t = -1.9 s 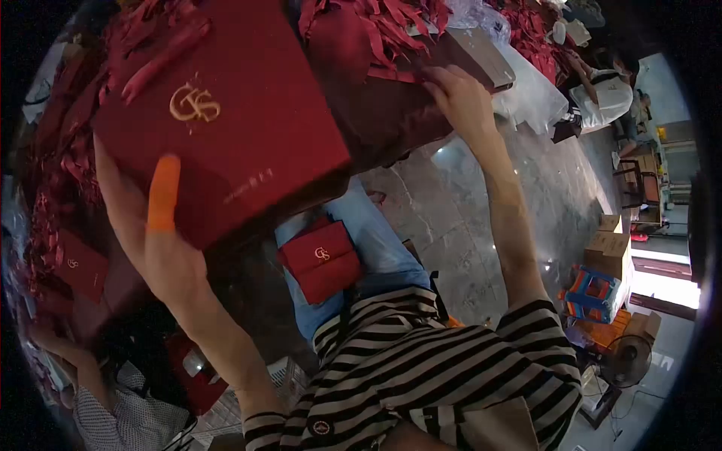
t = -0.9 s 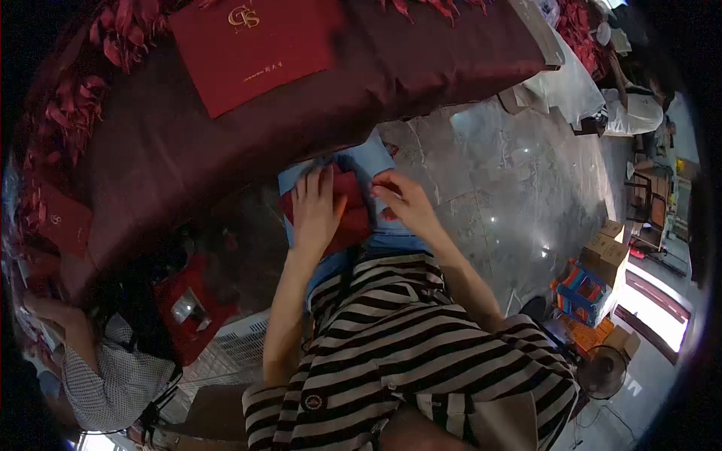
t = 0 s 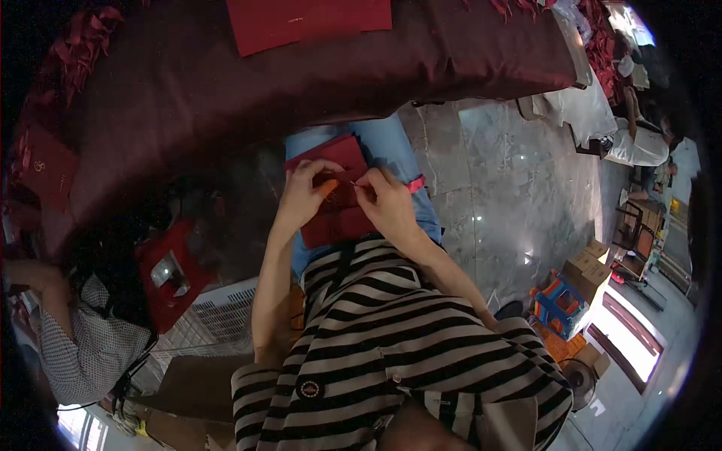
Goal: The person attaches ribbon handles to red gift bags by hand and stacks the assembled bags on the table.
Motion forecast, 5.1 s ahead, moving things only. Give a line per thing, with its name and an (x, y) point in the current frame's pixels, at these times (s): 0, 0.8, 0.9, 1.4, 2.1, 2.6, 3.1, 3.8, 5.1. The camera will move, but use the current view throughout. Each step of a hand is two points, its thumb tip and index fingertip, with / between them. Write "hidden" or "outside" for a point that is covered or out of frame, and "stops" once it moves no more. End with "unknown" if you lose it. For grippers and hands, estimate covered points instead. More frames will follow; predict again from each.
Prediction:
red gift bag with gold logo: (338, 214) (350, 204) (352, 201) (362, 201) (356, 214) (365, 202) (369, 201) (343, 216) (344, 218)
red satin ribbon: (415, 184) (417, 175) (416, 173) (416, 168) (415, 171) (395, 199) (441, 174) (377, 174) (392, 172)
left hand: (333, 184)/(336, 171) (341, 183)/(343, 166) (345, 179)/(349, 165) (353, 187)/(357, 173) (355, 192)/(355, 186) (324, 160)/(326, 150) (347, 185)/(344, 154) (332, 216)/(334, 191) (324, 210)/(334, 186)
right hand: (360, 189)/(364, 183) (361, 180)/(365, 173) (365, 181)/(370, 173) (370, 180)/(374, 167) (367, 200)/(375, 191) (433, 248)/(405, 220) (519, 175)/(502, 174) (345, 201)/(351, 196) (340, 196)/(354, 184)

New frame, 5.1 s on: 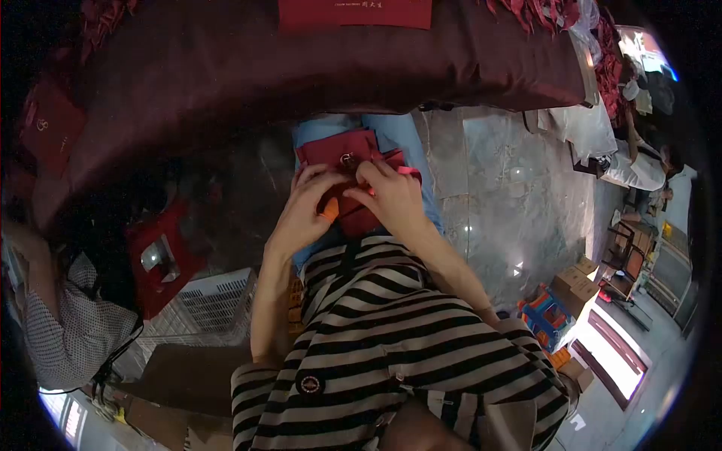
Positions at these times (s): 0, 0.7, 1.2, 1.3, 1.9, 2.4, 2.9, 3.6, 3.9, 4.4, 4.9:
red gift bag with gold logo: (354, 211) (385, 206) (388, 211) (391, 213) (397, 211) (411, 214) (357, 175) (361, 184) (366, 203) (365, 204) (374, 202)
red satin ribbon: (404, 170) (397, 202) (392, 210) (411, 212) (399, 199) (452, 164) (395, 151) (376, 140) (367, 136) (369, 140) (368, 141)
red satin ribbon: hidden hidden hidden hidden hidden hidden (501, 5) (517, 184) (425, 166) (427, 166) (424, 157)
left hand: (333, 202)/(345, 178) (364, 202)/(368, 192) (381, 207)/(356, 168) (391, 218)/(382, 174) (413, 226)/(392, 152) (378, 228)/(376, 189) (391, 227)/(403, 195) (363, 167)/(355, 145) (362, 181)/(373, 162) (366, 180)/(378, 161) (368, 182)/(377, 161)
right hand: (351, 189)/(365, 179) (376, 181)/(369, 173) (388, 206)/(388, 202) (386, 209)/(390, 204) (414, 213)/(412, 203) (489, 126)/(475, 127) (503, 23)/(497, 12) (524, 165)/(520, 153) (391, 183)/(393, 175) (387, 184)/(393, 176) (387, 176)/(394, 164)

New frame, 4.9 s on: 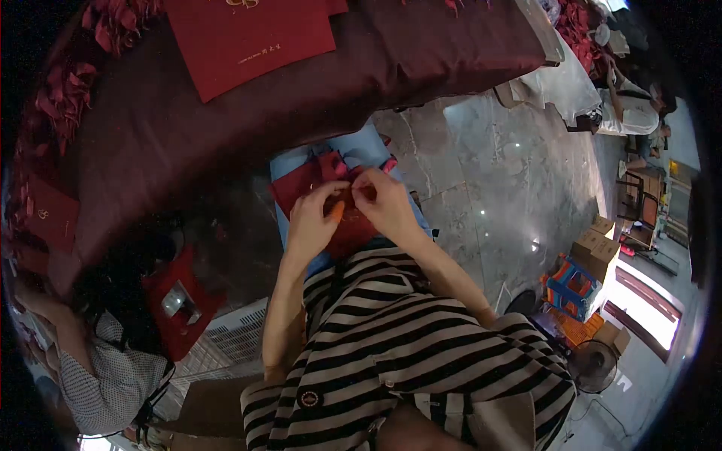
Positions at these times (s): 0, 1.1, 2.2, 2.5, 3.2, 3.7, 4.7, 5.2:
red gift bag with gold logo: (349, 221) (348, 213) (339, 224) (342, 224) (342, 224) (342, 220) (369, 213) (376, 218)
red satin ribbon: (388, 166) (421, 222) (353, 191) (347, 191) (354, 188) (364, 184) (362, 209) (374, 216)
left hand: (339, 204)/(343, 181) (302, 172)/(310, 167) (323, 220)/(318, 199) (320, 216)/(316, 199) (318, 219)/(318, 202) (319, 219)/(321, 202) (342, 218)/(346, 205) (352, 224)/(360, 216)
right hand: (357, 193)/(360, 180) (465, 254)/(424, 241) (337, 216)/(342, 214) (333, 215)/(340, 215) (330, 216)/(338, 214) (330, 214)/(338, 208) (342, 192)/(338, 187) (356, 206)/(355, 197)

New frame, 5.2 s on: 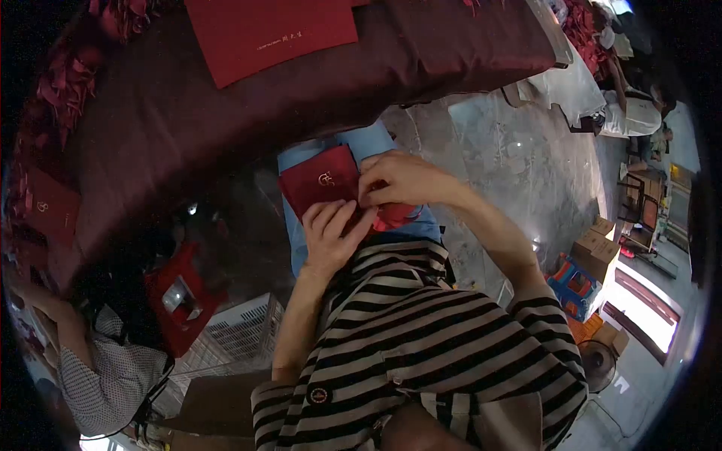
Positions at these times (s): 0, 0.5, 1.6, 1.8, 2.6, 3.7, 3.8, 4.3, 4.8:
red gift bag with gold logo: (386, 214) (402, 219) outside outside (263, 32) stops
red gift bag with gold logo: (320, 184) (320, 184) (320, 184) (320, 184) (335, 206) (348, 225) (348, 224) (357, 222) (350, 215)
red satin ribbon: (386, 212) (422, 161) outside outside hidden hidden hidden hidden hidden
red satin ribbon: hidden hidden (478, 13) (592, 136) (399, 161) (395, 164) (396, 164) (397, 167) (398, 177)
left hand: (363, 219)/(373, 212) (368, 243)/(369, 214) (283, 8)/outside (272, 31)/outside (338, 199)/(330, 178) (340, 197)/(342, 182) (340, 197)/(342, 183) (345, 198)/(346, 183) (345, 208)/(350, 198)
right hand: (368, 201)/(366, 193) (446, 121)/(437, 126) (502, 138)/(493, 132) (666, 283)/(670, 272) (365, 181)/(365, 173) (362, 199)/(366, 190) (361, 201)/(365, 191) (361, 192)/(365, 181) (356, 216)/(364, 207)

